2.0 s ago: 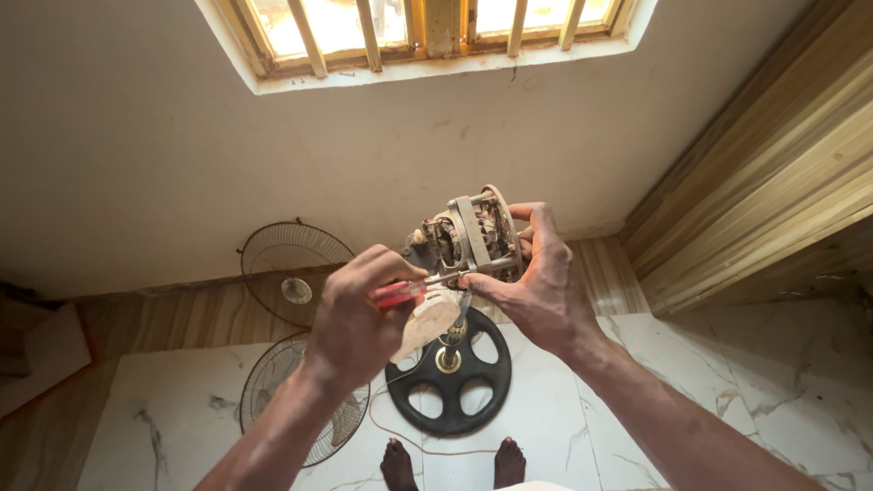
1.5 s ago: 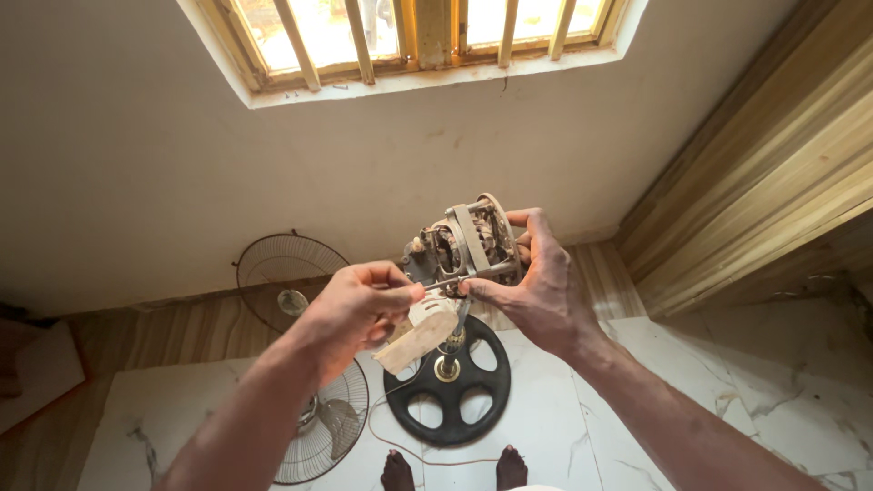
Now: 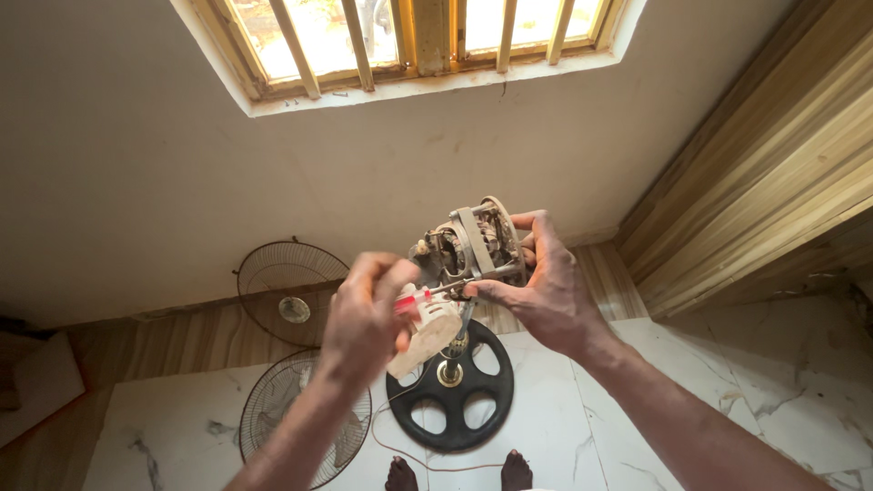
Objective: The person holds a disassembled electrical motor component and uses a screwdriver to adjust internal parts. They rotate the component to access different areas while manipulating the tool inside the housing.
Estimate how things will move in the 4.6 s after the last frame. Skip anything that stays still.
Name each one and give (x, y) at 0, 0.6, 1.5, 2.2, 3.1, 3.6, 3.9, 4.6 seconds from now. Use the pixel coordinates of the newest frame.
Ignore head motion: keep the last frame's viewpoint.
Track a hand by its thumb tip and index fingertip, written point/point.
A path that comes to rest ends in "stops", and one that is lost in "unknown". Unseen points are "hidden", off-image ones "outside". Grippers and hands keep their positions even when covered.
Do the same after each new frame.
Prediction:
left hand: (411, 271)/(416, 270) (423, 306)/(411, 304) (426, 299)/(424, 296) (408, 291)/(410, 323) (408, 282)/(413, 312) (428, 310)/(423, 298) (400, 268)/(410, 315) (423, 299)/(412, 284)

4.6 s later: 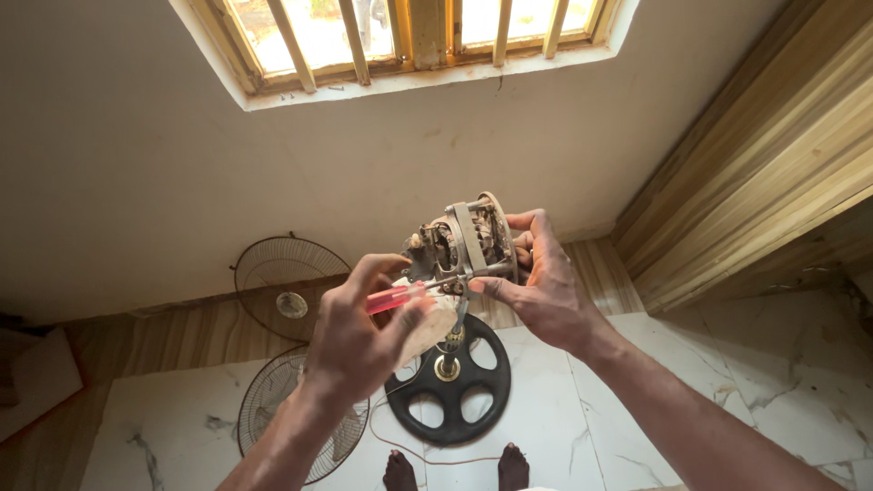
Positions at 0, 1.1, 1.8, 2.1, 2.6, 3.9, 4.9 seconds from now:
left hand: (418, 292)/(408, 277) (387, 263)/(402, 278) (420, 300)/(412, 290) (395, 278)/(407, 310) (421, 302)/(415, 292) (426, 294)/(412, 284) (426, 311)/(414, 322)

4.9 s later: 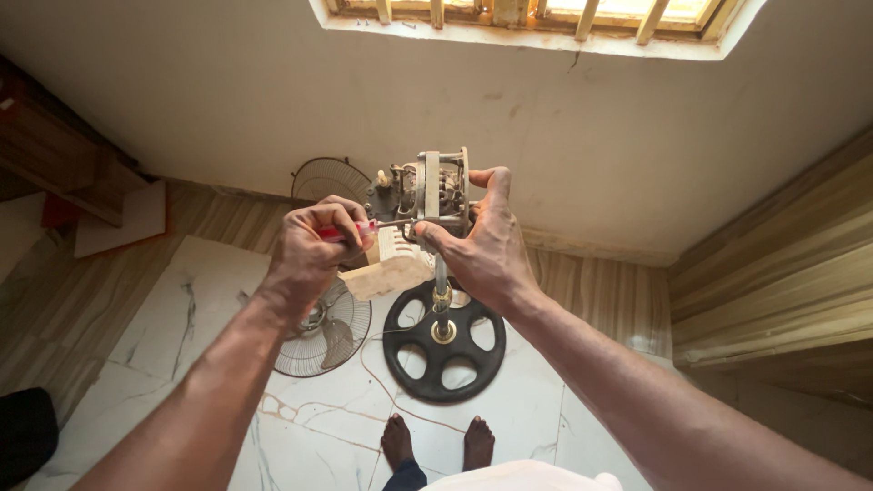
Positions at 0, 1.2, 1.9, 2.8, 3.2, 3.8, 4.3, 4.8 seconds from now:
red-handled screwdriver: (366, 226) (366, 215) (365, 217) (368, 216) (346, 222) (346, 213) (335, 227) (342, 223)
left hand: (375, 241)/(357, 245) (369, 226)/(356, 202) (360, 211)/(357, 213) (351, 199)/(363, 208) (342, 202)/(342, 225) (337, 230)/(331, 209) (330, 202)/(328, 227) (339, 237)/(324, 224)
right hand: (420, 225)/(469, 180) (422, 223)/(468, 179) (477, 220)/(468, 173) (475, 231)/(488, 223) (462, 229)/(448, 231) stops

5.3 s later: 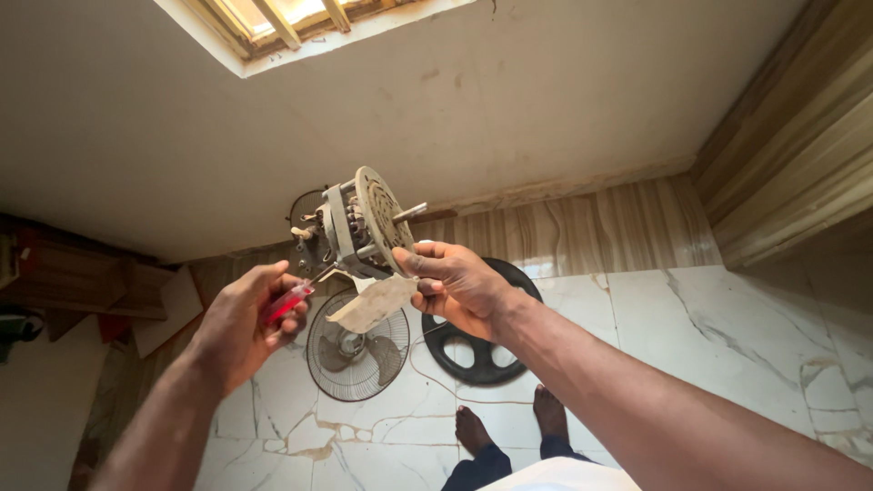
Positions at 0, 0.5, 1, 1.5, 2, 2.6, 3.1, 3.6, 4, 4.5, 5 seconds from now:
red-handled screwdriver: (300, 291) (290, 279) (291, 278) (294, 282) (294, 281) (294, 280) (298, 288) (297, 277) (310, 275) (319, 276) (329, 281)
metal fan motor: (355, 225) (352, 226) (351, 224) (353, 224) (353, 225) (353, 226) (353, 225) (356, 226) (358, 220) (379, 226) (398, 221)
left hand: (282, 265)/(297, 287) (283, 281)/(281, 273) (278, 280)/(274, 274) (278, 280)/(279, 288) (252, 260)/(289, 277) (283, 282)/(280, 280) (279, 262)/(304, 300) (279, 270)/(287, 271) (272, 261)/(304, 287) (307, 277)/(316, 274) (303, 268)/(324, 281)
right hand: (403, 250)/(397, 258) (401, 252)/(398, 259) (400, 251)/(399, 260) (402, 250)/(400, 261) (401, 250)/(399, 260) (401, 253)/(402, 264) (402, 253)/(397, 263) (403, 251)/(399, 263) (410, 245)/(396, 252) (441, 252)/(439, 257) (458, 254)/(453, 251)

